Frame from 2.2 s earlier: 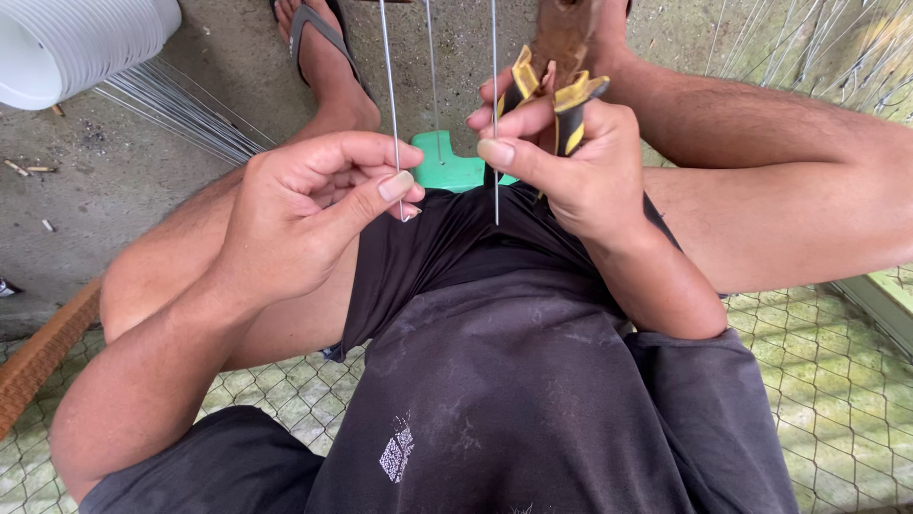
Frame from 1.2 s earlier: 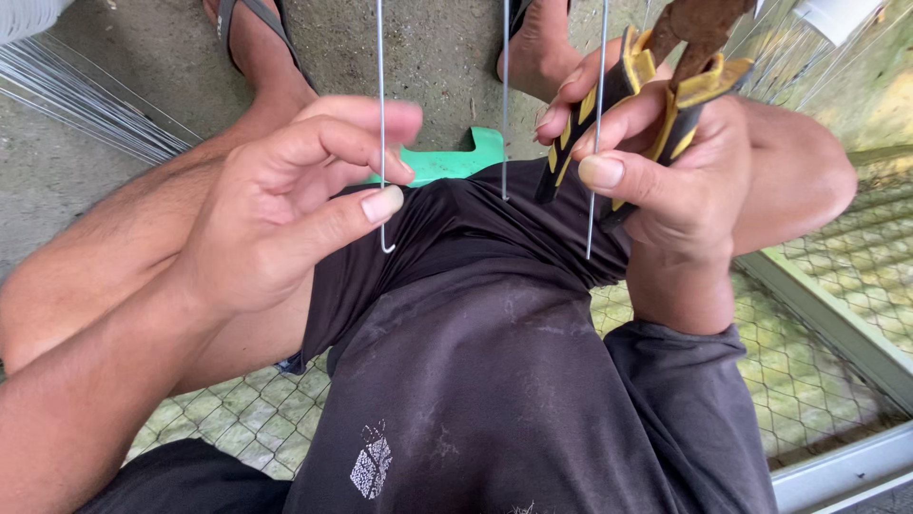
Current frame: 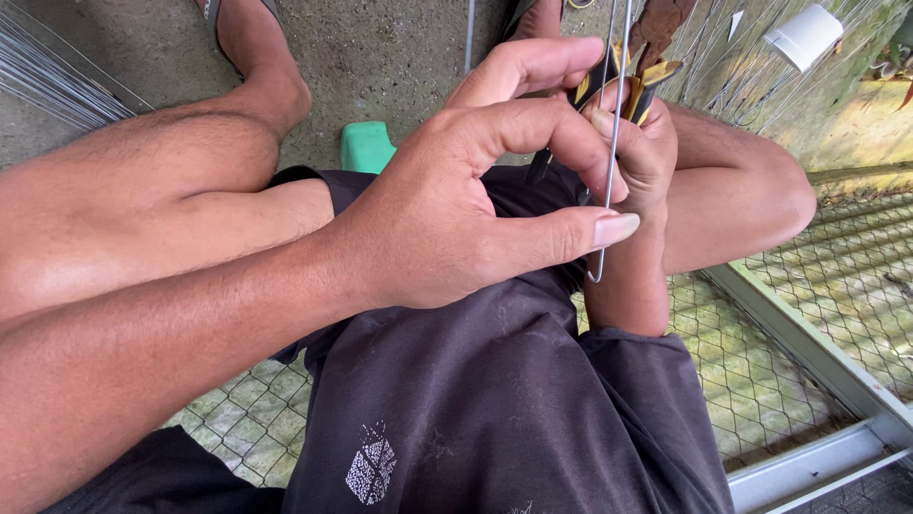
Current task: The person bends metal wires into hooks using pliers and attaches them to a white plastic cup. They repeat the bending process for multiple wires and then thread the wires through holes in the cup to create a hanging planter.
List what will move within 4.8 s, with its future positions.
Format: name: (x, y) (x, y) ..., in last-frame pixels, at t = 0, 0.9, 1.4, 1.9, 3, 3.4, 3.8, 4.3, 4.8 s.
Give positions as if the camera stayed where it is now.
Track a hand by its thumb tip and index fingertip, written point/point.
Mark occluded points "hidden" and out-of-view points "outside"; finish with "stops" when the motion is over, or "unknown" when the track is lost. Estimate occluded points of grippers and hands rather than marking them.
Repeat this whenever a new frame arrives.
rusty pliers with yellow-black handles: (636, 69) (619, 71) (610, 73) (603, 70) (646, 104) (674, 124) (605, 90) (640, 236) (546, 230)
three-strand metal wire hanger: (618, 114) (583, 102) (596, 103) (616, 117) (420, 114) (405, 114) (456, 69) (426, 106) (457, 102)
left hand: (601, 235)/(589, 202) (567, 210)/(560, 181) (587, 223)/(585, 182) (612, 229)/(607, 183) (430, 254)/(438, 237) (405, 248)/(408, 234) (462, 221)/(466, 211) (434, 203)/(435, 188) (468, 215)/(474, 193)
right hand: (604, 108)/(600, 101) (585, 118)/(585, 115) (579, 124)/(576, 123) (569, 122)/(569, 122) (580, 185)/(582, 173) (587, 197)/(593, 177) (557, 131)/(559, 128) (613, 243)/(628, 227) (524, 220)/(543, 192)

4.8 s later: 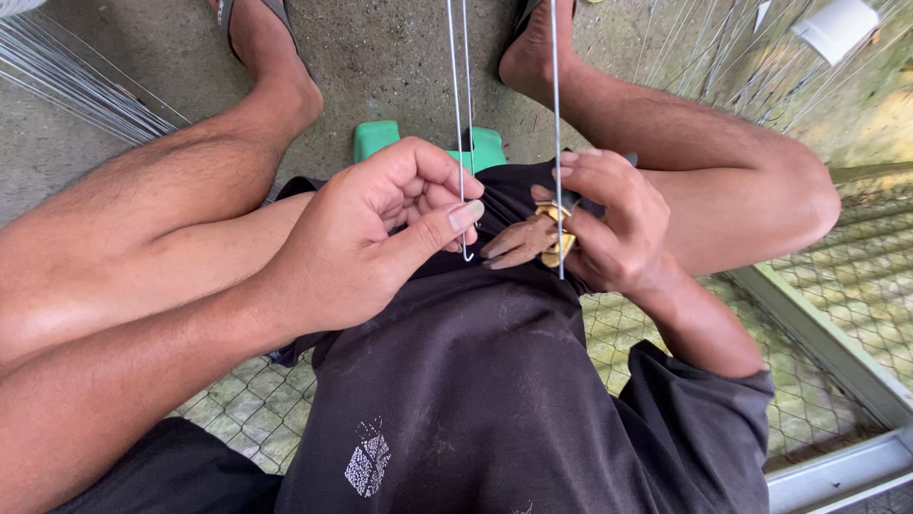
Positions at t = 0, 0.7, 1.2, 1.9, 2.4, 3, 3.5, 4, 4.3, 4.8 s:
rusty pliers with yellow-black handles: (551, 233) (544, 223) (547, 229) (557, 274) (554, 259) (530, 262) (556, 256) (547, 269) (560, 262) (476, 254)
three-strand metal wire hanger: (456, 107) (454, 105) (469, 109) (519, 111) outside outside outside (496, 13) outside outside
left hand: (467, 219)/(474, 198) (464, 223)/(469, 199) (473, 224)/(475, 208) (517, 213)/(518, 201) outside outside outside outside outside outside
right hand: (528, 222)/(547, 195) (538, 195)/(555, 183) (550, 217)/(578, 204) (549, 267)/(561, 260) (554, 265)/(566, 259) (518, 255)/(523, 249) (535, 247)/(542, 247) (538, 278)/(548, 271) (552, 270)/(561, 266) (461, 270)/(462, 248)

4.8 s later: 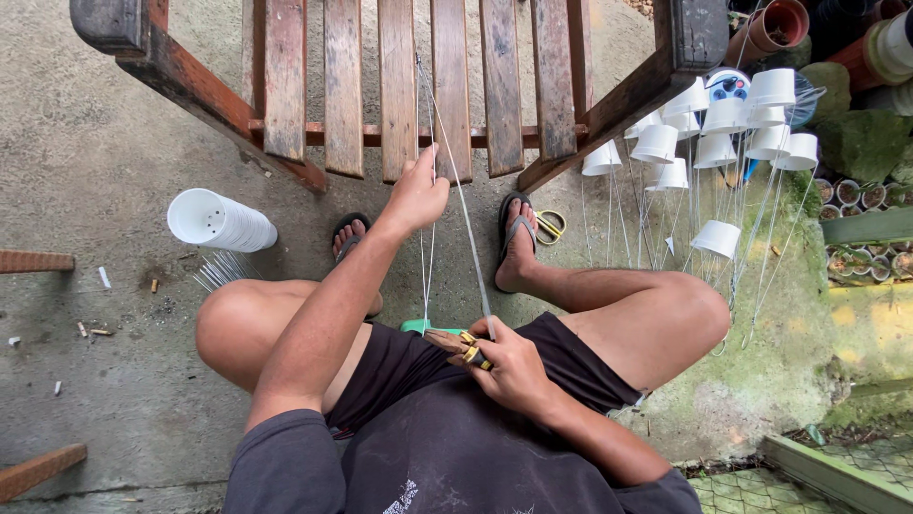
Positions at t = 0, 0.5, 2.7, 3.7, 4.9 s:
rusty pliers with yellow-black handles: (469, 348) (465, 357) (482, 246) (456, 196) (491, 210)
three-strand metal wire hanger: (435, 186) (441, 170) (458, 159) (452, 114) (436, 142)
left hand: (448, 172)/(438, 126) (459, 164)/(452, 111) (479, 121)/(457, 90) (471, 87)/(463, 65) (444, 156)/(453, 155)
right hand: (458, 362)/(459, 344) (454, 369)/(459, 350) (462, 259)/(465, 268) (438, 203)/(435, 214) (478, 217)/(471, 218)

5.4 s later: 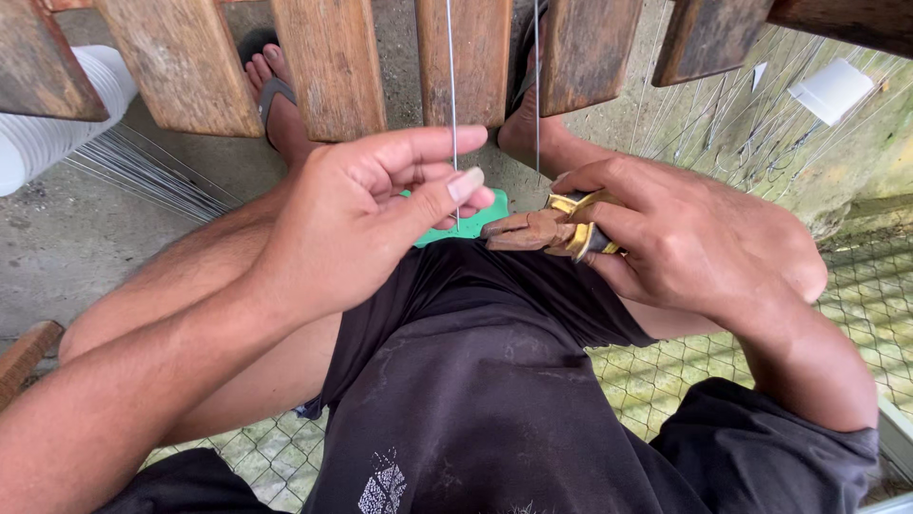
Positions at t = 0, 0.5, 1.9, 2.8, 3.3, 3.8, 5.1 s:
rusty pliers with yellow-black handles: (571, 227) (571, 229) (571, 226) (560, 251) (561, 230) (559, 233) (564, 239)
three-strand metal wire hanger: (452, 86) (464, 105) (474, 108) (468, 112) (468, 108) (472, 107) (463, 113)
left hand: (458, 182)/(477, 127) (473, 208)/(486, 157) (479, 206)/(491, 159) (473, 187)/(489, 163) (475, 190)/(488, 157) (476, 191)/(485, 155) (468, 189)/(480, 149)
right hand: (576, 245)/(573, 210) (596, 239)/(590, 205) (587, 222)/(602, 202) (577, 275)/(576, 242) (565, 252)/(563, 219) (575, 255)/(577, 222) (550, 262)/(550, 237)

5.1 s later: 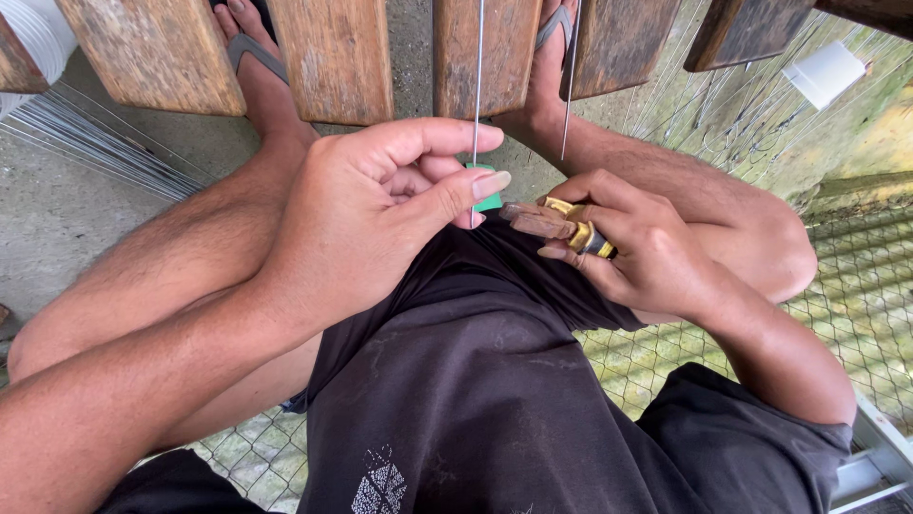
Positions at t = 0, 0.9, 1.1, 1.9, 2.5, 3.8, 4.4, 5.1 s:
rusty pliers with yellow-black handles: (571, 228) (576, 232) (578, 232) (565, 243) (559, 245) (572, 223) (570, 220) (577, 226)
three-strand metal wire hanger: (478, 93) (485, 91) (488, 91) (513, 88) (491, 89) (496, 107) (497, 104) (510, 102)
left hand: (482, 179)/(494, 134) (488, 193)/(500, 137) (489, 192)/(502, 137) (505, 182)/(515, 150) (499, 184)/(506, 153) (497, 205)/(508, 160) (498, 201)/(509, 158) (507, 208)/(519, 161)
right hand: (555, 253)/(556, 226) (587, 265)/(605, 229) (592, 270)/(609, 227) (575, 268)/(581, 239) (564, 273)/(560, 237) (576, 238)/(570, 205) (586, 236)/(570, 202) (581, 235)/(575, 209)

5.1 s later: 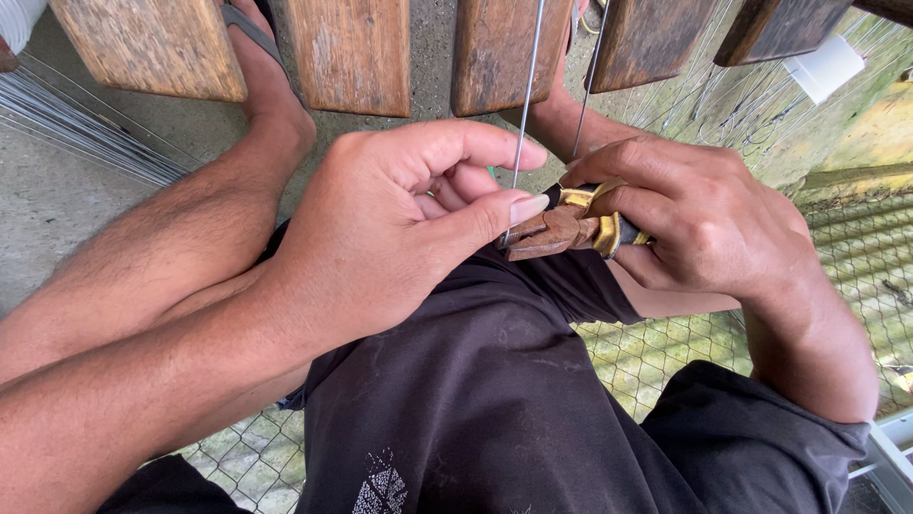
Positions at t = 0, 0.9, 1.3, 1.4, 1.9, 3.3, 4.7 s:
rusty pliers with yellow-black handles: (591, 224) (592, 223) (582, 220) (582, 221) (591, 213) (564, 239) (558, 234)
three-strand metal wire hanger: (529, 93) (526, 88) (517, 84) (515, 83) (503, 85) (489, 63) (494, 51)
left hand: (528, 208)/(541, 158) (526, 204)/(536, 155) (516, 200)/(525, 148) (514, 201)/(523, 147) (510, 194)/(517, 142) (480, 194)/(496, 148) (489, 190)/(501, 151)
right hand: (594, 232)/(590, 206) (596, 233)/(601, 207) (608, 234)/(615, 211) (606, 231)/(614, 208) (621, 188)/(653, 197) (592, 264)/(587, 289) (563, 268)/(610, 279)

